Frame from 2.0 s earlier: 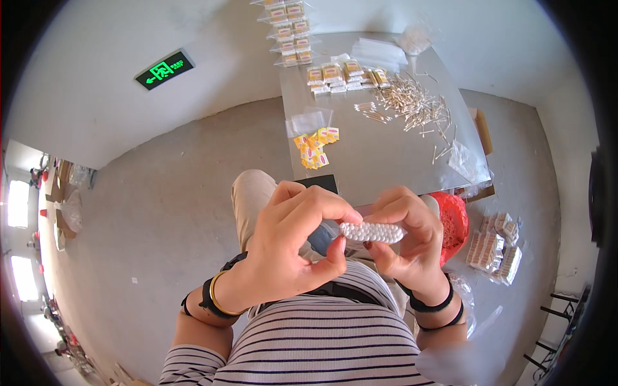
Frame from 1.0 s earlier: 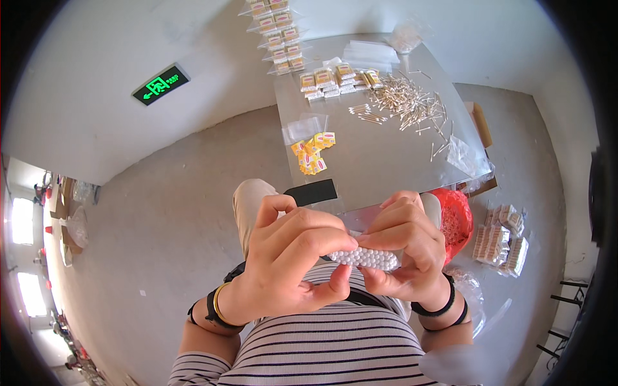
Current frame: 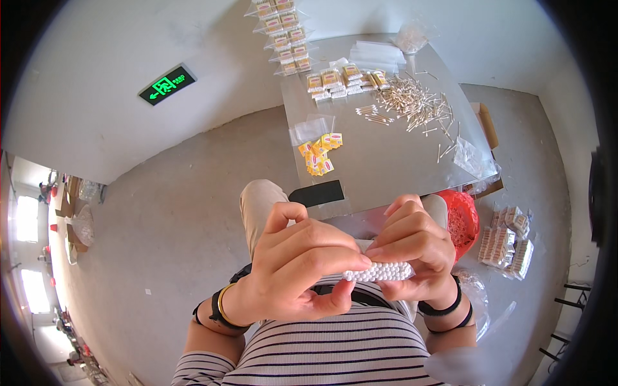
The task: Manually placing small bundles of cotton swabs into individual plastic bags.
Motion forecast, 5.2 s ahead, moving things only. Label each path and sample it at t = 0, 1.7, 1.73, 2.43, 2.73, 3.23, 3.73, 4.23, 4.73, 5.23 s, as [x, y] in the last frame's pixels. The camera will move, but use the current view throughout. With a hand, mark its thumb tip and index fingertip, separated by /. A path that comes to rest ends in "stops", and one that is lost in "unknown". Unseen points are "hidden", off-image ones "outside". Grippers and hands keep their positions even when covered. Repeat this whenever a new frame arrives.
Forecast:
clear bag of cotton swabs with yellow label: [378, 272] [369, 242] [368, 241] [364, 249] [368, 251] [373, 223] [357, 215] [357, 217] [354, 218] [374, 233]
left hand: [357, 273]/[358, 263] [345, 254]/[345, 237] [346, 252]/[347, 234] [351, 232]/[353, 217] [352, 229]/[355, 215] [358, 249]/[346, 200] [342, 219]/[314, 170] [348, 222]/[319, 173] [345, 219]/[345, 201] [365, 242]/[359, 230]
right hand: [371, 282]/[371, 258] [368, 263]/[368, 238] [368, 262]/[367, 235] [376, 233]/[364, 212] [379, 230]/[364, 212] [386, 224]/[381, 201] [379, 234]/[386, 202] [377, 227]/[378, 206] [372, 231]/[375, 208] [392, 229]/[397, 220]

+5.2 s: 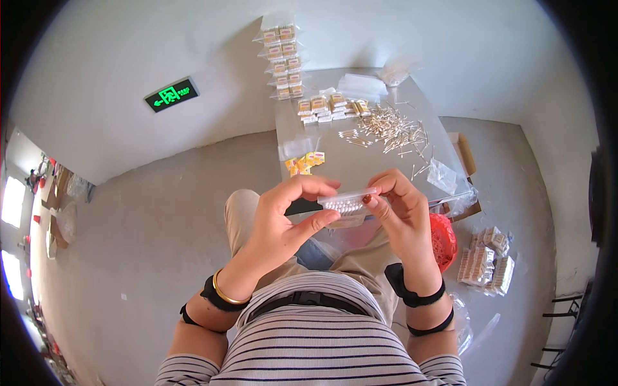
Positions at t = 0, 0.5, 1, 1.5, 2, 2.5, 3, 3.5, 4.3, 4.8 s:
clear bag of cotton swabs with yellow label: [345, 205] [350, 211] [340, 201] [335, 212] [335, 214] [334, 209] [335, 206] [335, 207] [332, 186] [346, 203]
left hand: [337, 209]/[332, 200] [337, 203]/[335, 203] [338, 193]/[337, 194] [335, 204]/[329, 205] [332, 207]/[328, 207] [333, 201]/[328, 203] [334, 200]/[328, 203] [333, 202]/[328, 203] [339, 183]/[343, 177] [357, 201]/[365, 185]
right hand: [361, 204]/[364, 197] [361, 209]/[361, 201] [348, 196]/[348, 195] [339, 209]/[343, 209] [339, 211]/[339, 210] [339, 204]/[340, 205] [339, 203]/[340, 204] [338, 203]/[340, 205] [348, 207]/[345, 196] [345, 209]/[345, 190]

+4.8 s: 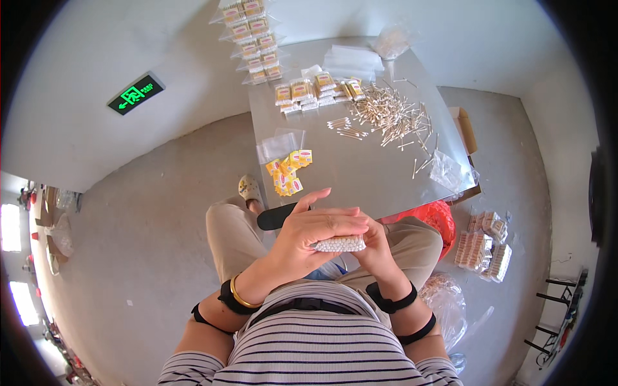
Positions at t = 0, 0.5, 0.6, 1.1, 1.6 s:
clear bag of cotton swabs with yellow label: [339, 243] [337, 245] [335, 243] [316, 196] [316, 189]
left hand: [351, 249]/[362, 232] [346, 253]/[356, 234] [344, 250]/[353, 231] [307, 182]/[311, 175] [305, 179]/[322, 185]
right hand: [337, 243]/[336, 219] [333, 241]/[327, 228] [332, 240]/[327, 229] [332, 214]/[327, 206] [324, 194]/[319, 184]

